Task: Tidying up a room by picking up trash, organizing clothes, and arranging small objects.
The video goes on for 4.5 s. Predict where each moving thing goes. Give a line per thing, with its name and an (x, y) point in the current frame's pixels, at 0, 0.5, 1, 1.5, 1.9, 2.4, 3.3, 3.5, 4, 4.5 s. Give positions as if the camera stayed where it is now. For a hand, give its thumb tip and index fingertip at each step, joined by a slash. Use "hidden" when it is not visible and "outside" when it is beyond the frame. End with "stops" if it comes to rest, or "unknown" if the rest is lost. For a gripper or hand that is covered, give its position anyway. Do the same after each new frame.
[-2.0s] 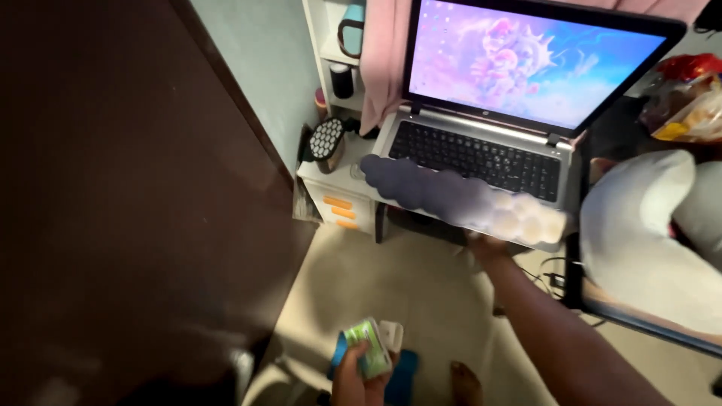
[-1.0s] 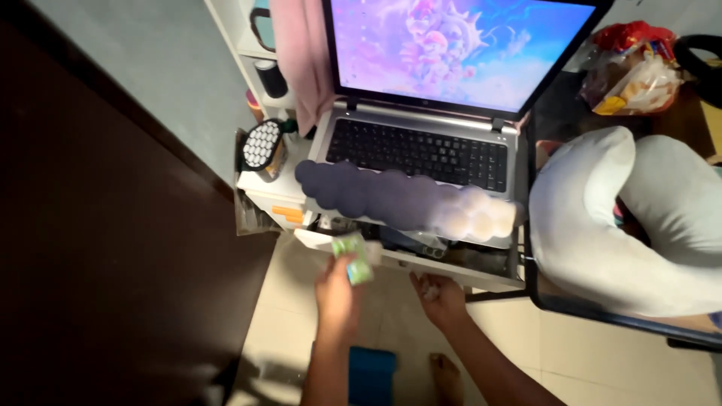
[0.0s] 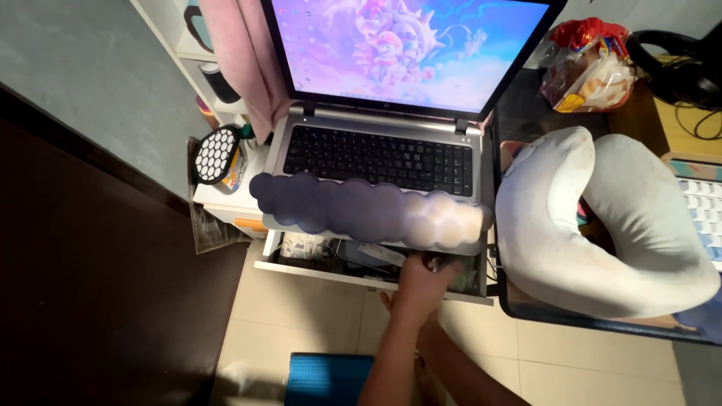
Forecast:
white desk drawer: (372, 277) (372, 277) (374, 277) (375, 281) (375, 279) (381, 255) (370, 230) stops
crumpled white tissue: hidden hidden (405, 305) (405, 307) (404, 305) (416, 275) (448, 350) (493, 394) outside outside
left hand: (452, 265)/(437, 254) (418, 261)/(415, 252) (385, 247)/(380, 247) (387, 260)/(388, 251) (361, 260)/(347, 242) (344, 266)/(321, 250) (330, 354)/(326, 327) outside/(364, 371) outside outside
right hand: (419, 281)/(409, 275) (410, 291)/(404, 285) (405, 293)/(409, 295) (406, 293)/(409, 295) (407, 291)/(411, 298) (420, 264)/(417, 260) (444, 334)/(441, 326) (488, 390)/(480, 366) outside outside

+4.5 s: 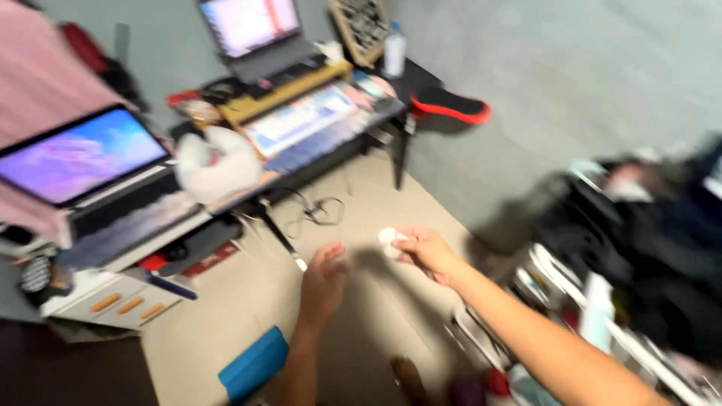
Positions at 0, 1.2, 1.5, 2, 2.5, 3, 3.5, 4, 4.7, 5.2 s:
white-framed sunglasses: hidden hidden outside outside outside outside outside outside (256, 260) (234, 184)
crumpled clear plastic wrapper: hidden hidden outside outside outside outside outside outside (305, 225) (252, 155)
empty pale green cartoon packet: hidden hidden hidden outside outside outside outside outside (262, 278) (234, 194)
left hand: (343, 267)/(339, 245) (583, 389)/(586, 376) (459, 403)/(457, 384) outside outside outside outside outside (243, 265)/(233, 265) (222, 180)/(216, 181)
right hand: (396, 242)/(391, 236) outside outside outside outside outside outside outside (302, 237)/(308, 240) (248, 162)/(248, 156)

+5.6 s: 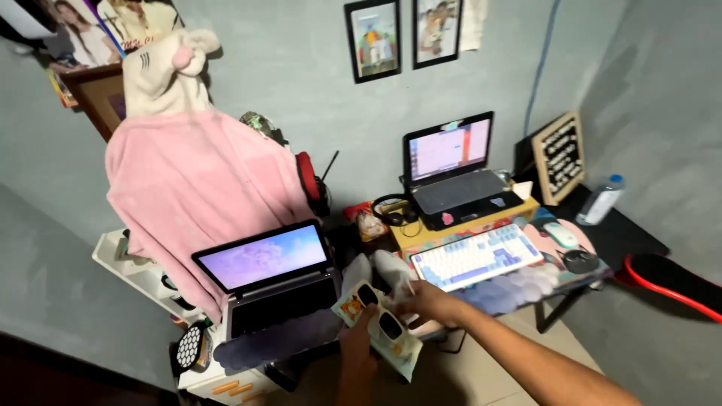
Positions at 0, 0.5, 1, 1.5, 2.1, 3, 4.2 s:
white-framed sunglasses: (379, 311) (336, 293) (331, 296) (351, 270) (391, 312) (488, 401) outside
crumpled clear plastic wrapper: (402, 292) (369, 224) (359, 209) stops
empty pale green cartoon packet: (380, 330) (341, 290) (337, 285) (340, 295) (344, 349) outside outside
left hand: (373, 309)/(369, 305) (329, 273)/(328, 275) (322, 270)/(322, 276) (334, 289)/(328, 286) (330, 348)/(313, 334) outside outside
right hand: (399, 313)/(396, 304) (373, 219)/(373, 213) (357, 210)/(353, 198) (353, 275)/(351, 271) (380, 342)/(378, 329) outside outside

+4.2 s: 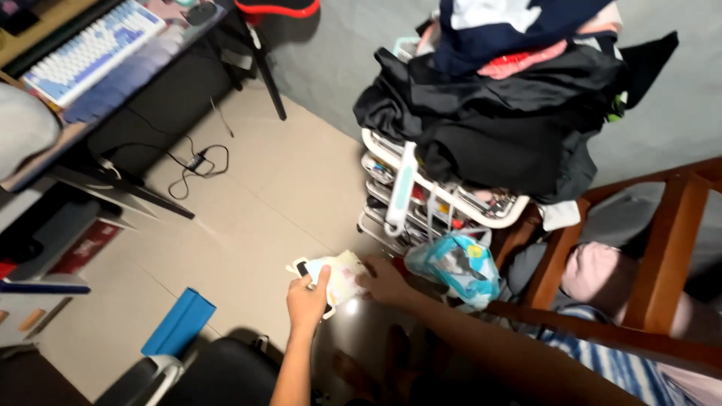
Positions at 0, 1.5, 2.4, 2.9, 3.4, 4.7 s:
white-framed sunglasses: (312, 284) (358, 287) (306, 206) (339, 187) (376, 178) hidden
yellow and teal wet wipes pack: hidden hidden (438, 164) (437, 162) (436, 161) (311, 161)
left hand: (325, 268)/(317, 274) (359, 268)/(366, 273) (318, 199)/(320, 196) (361, 191)/(353, 186) (398, 219)/(384, 201) (268, 160)/(318, 154)
right hand: (357, 276)/(355, 266) (459, 275)/(459, 269) (458, 153)/(440, 143) (429, 161)/(432, 159) (453, 176)/(448, 169) (354, 228)/(350, 215)

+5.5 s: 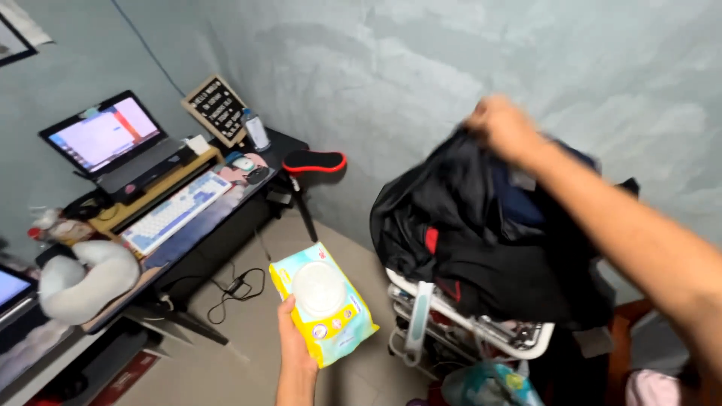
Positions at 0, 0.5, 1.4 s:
yellow and teal wet wipes pack: (323, 303) (372, 282) outside
shiny black garment: (451, 197) (459, 194) (450, 222)
navy and white garment: (541, 194) (550, 196) (523, 187)
left hand: (291, 295)/(315, 281) (340, 278)/(359, 265) outside/(318, 375)
right hand: (474, 138)/(462, 129) (495, 164)/(497, 150) (418, 381)/(406, 368)

